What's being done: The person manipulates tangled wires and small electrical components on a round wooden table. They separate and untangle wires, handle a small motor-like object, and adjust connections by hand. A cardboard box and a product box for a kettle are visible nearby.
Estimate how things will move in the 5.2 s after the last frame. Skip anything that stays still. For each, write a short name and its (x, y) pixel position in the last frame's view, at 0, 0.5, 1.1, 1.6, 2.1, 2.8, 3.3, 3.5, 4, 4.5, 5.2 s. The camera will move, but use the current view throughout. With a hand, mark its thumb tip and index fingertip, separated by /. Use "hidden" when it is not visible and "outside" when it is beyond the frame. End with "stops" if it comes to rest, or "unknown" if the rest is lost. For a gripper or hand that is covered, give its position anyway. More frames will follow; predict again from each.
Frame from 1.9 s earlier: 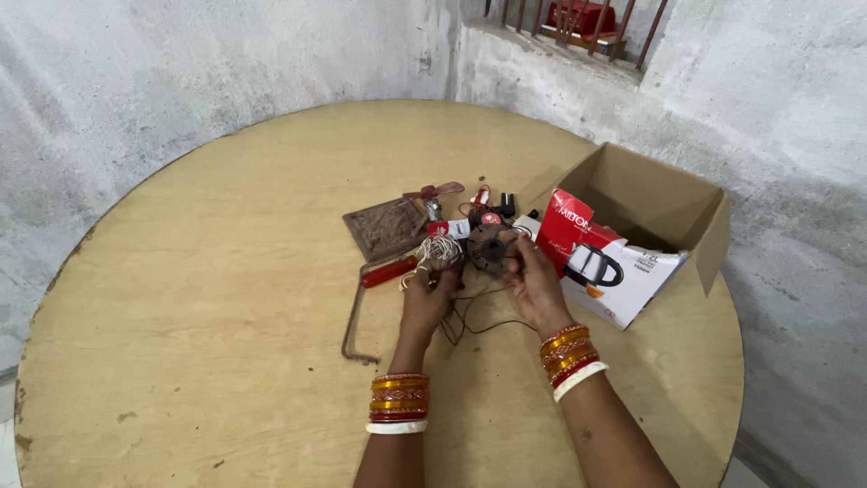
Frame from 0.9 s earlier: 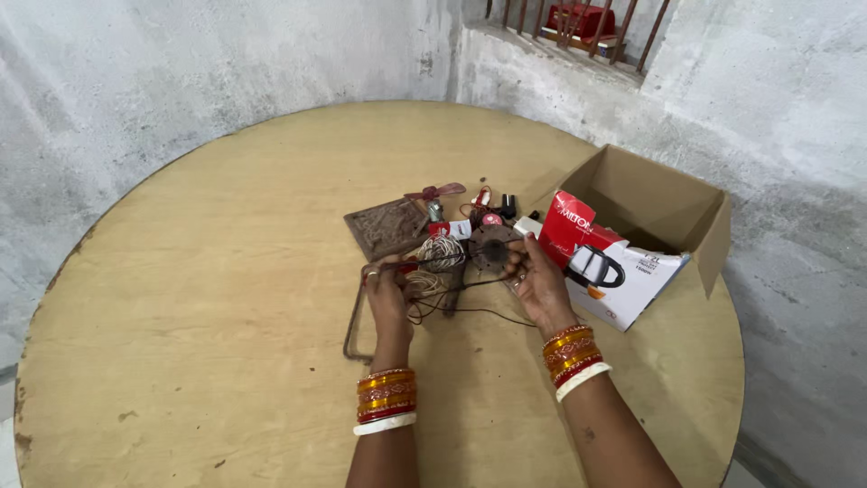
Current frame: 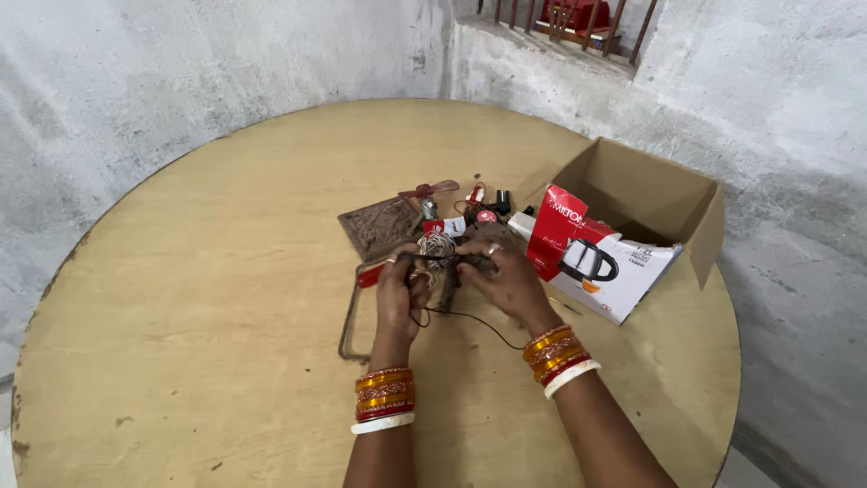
thin black wire: (444, 309) (457, 303) (463, 308) (454, 321) (455, 317) (450, 327) (453, 336) (459, 328) (463, 323) (469, 315) (468, 303)
left hand: (407, 257)/(413, 249) (436, 272)/(452, 255) (455, 270)/(453, 262) (444, 264)/(448, 263) (408, 257)/(434, 243) (454, 268)/(457, 271) (450, 277)/(459, 280) (452, 273)/(456, 282) (434, 255)/(435, 254) (446, 263)/(449, 266) (440, 256)/(436, 248)
right hand: (463, 267)/(464, 249) (484, 248)/(471, 245) (470, 261)/(464, 258) (481, 250)/(477, 247) (485, 250)/(479, 249) (470, 263)/(467, 255) (474, 266)/(472, 264) (463, 270)/(459, 268) (473, 264)/(469, 262) (477, 255)/(471, 252) (492, 244)/(481, 237)

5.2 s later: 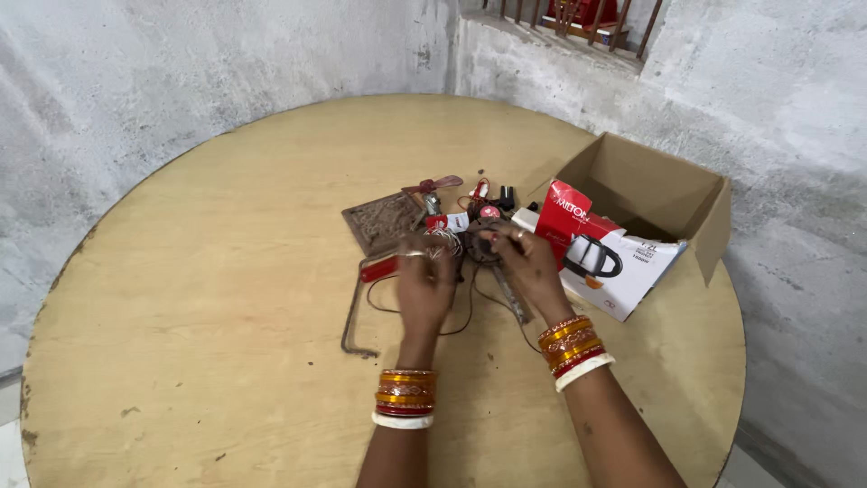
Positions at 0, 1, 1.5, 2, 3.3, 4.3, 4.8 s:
thin black wire: (471, 298) (481, 302) (459, 311) (448, 325) (434, 310) (441, 316) (434, 313)
left hand: (444, 251)/(440, 243) (452, 251)/(450, 252) (393, 249)/(409, 243) (360, 271)/(352, 242) (448, 256)/(453, 253) (460, 256)/(463, 261) (435, 254)/(437, 258)
right hand: (496, 239)/(485, 232) (503, 230)/(486, 232) (540, 223)/(534, 209) (564, 215)/(566, 200) (513, 235)/(503, 233) (496, 248)/(491, 236) (529, 220)/(522, 219)

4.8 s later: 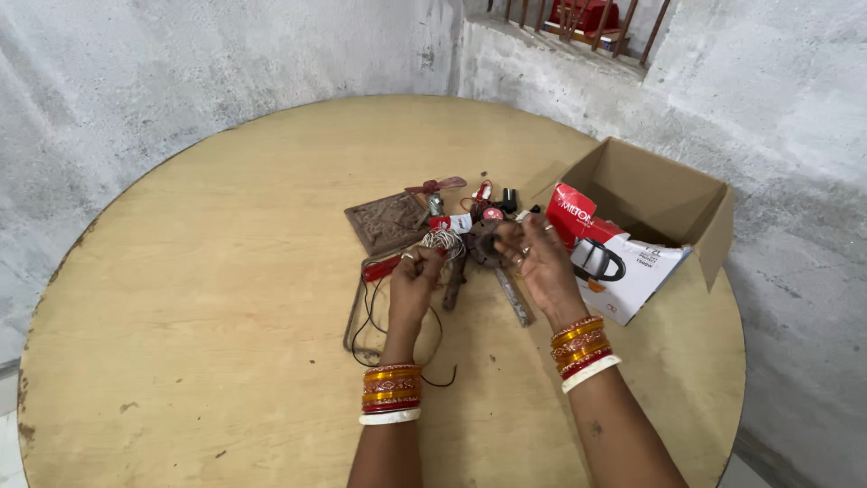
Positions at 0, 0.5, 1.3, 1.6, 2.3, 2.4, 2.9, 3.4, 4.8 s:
thin black wire: (436, 314) (422, 331) (433, 311) (445, 332) (445, 326) (446, 327) (463, 327) (465, 332) (479, 311)
left hand: (437, 256)/(440, 260) (452, 258)/(458, 269) (439, 254)/(441, 253) (385, 247)/(391, 252) (313, 259)/(286, 258) (313, 258)/(281, 256) (421, 238)/(423, 214) (454, 247)/(468, 230) (487, 252)/(484, 251)
right hand: (532, 223)/(526, 222) (566, 220)/(560, 213) (447, 271)/(446, 279) (534, 228)/(524, 224) (588, 229)/(575, 214) (588, 227)/(577, 215) (521, 232)/(509, 212) (484, 264)/(469, 242) (564, 215)/(558, 198)

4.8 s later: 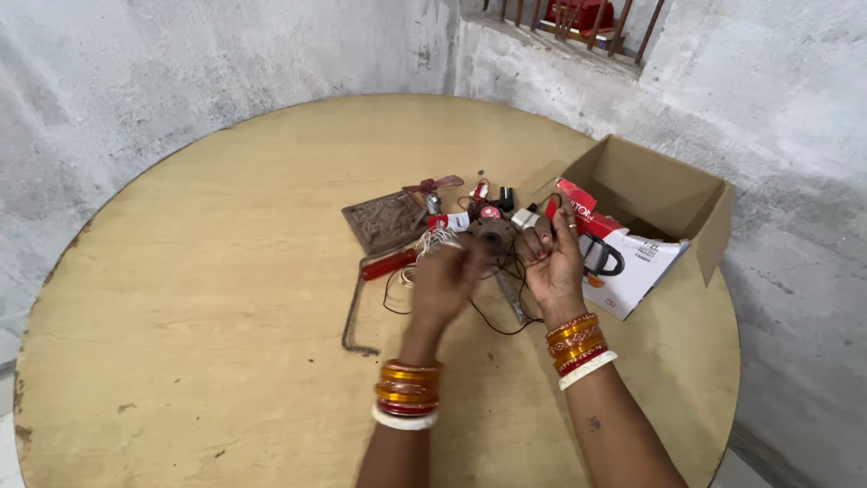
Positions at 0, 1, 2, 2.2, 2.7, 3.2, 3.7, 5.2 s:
thin black wire: (477, 309) (466, 296) (470, 280) (473, 276) (478, 297) (434, 317) (427, 313) (426, 315)
left hand: (485, 250)/(482, 249) (410, 243)/(410, 255) (335, 246)/(335, 235) (340, 248)/(337, 240) (468, 246)/(473, 235) (360, 240)/(375, 245) (325, 253)/(345, 256) (430, 254)/(427, 239)
right hand: (561, 213)/(555, 196) (546, 221)/(543, 212) (491, 262)/(481, 258) (515, 236)/(501, 237) (490, 246)/(485, 243) (498, 258)/(485, 254) (506, 258)/(510, 278) (552, 215)/(547, 207)

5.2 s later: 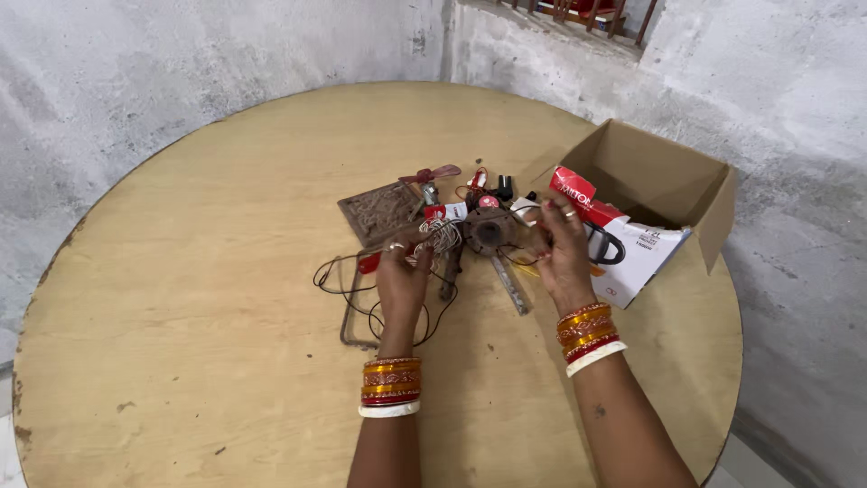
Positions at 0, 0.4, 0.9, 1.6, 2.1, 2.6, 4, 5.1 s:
thin black wire: (424, 309) (374, 309) (421, 303) (374, 308) stops
left hand: (426, 246)/(423, 232) (457, 248)/(457, 242) (360, 239)/(354, 230) (432, 244)/(438, 256) (425, 238)/(432, 251) (418, 235)/(424, 252) (451, 247)/(454, 262) (438, 240)/(440, 249)
right hand: (550, 204)/(545, 197) (479, 234)/(469, 228) (494, 246)/(482, 242) (484, 262)/(469, 257) (491, 252)/(468, 261) (473, 280)/(460, 282) (469, 262)/(460, 256) (471, 258)/(467, 251)

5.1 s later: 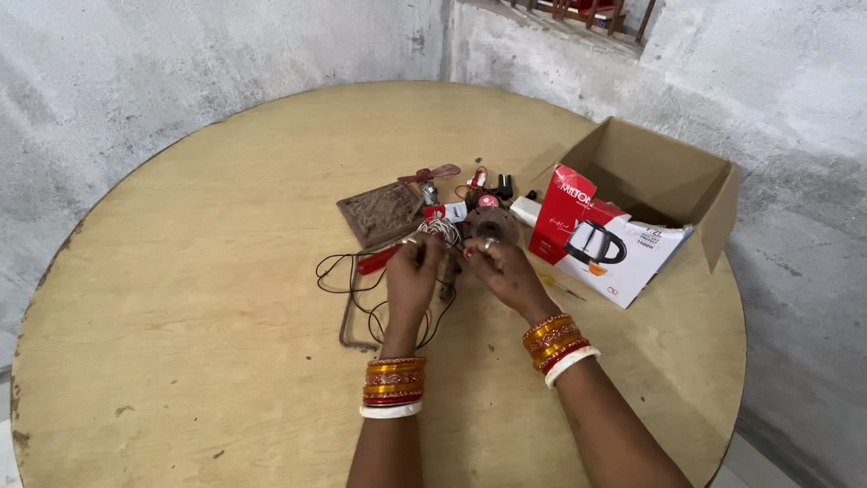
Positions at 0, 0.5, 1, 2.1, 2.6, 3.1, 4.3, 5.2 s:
thin black wire: (373, 309) (375, 306) (377, 306) (380, 308) (382, 307) (376, 306) (386, 289) (382, 292)
left hand: (437, 239)/(439, 249) (466, 252)/(466, 267) (435, 239)/(442, 253) (426, 236)/(432, 250) (475, 256)/(467, 266) (444, 244)/(448, 263) (474, 275)/(470, 282) (446, 269)/(443, 274)
right hand: (471, 257)/(467, 250) (506, 220)/(488, 216) (467, 261)/(457, 255) (470, 245)/(459, 262) (486, 235)/(477, 236) (488, 224)/(475, 232) (526, 209)/(512, 205) (524, 214)/(512, 208)

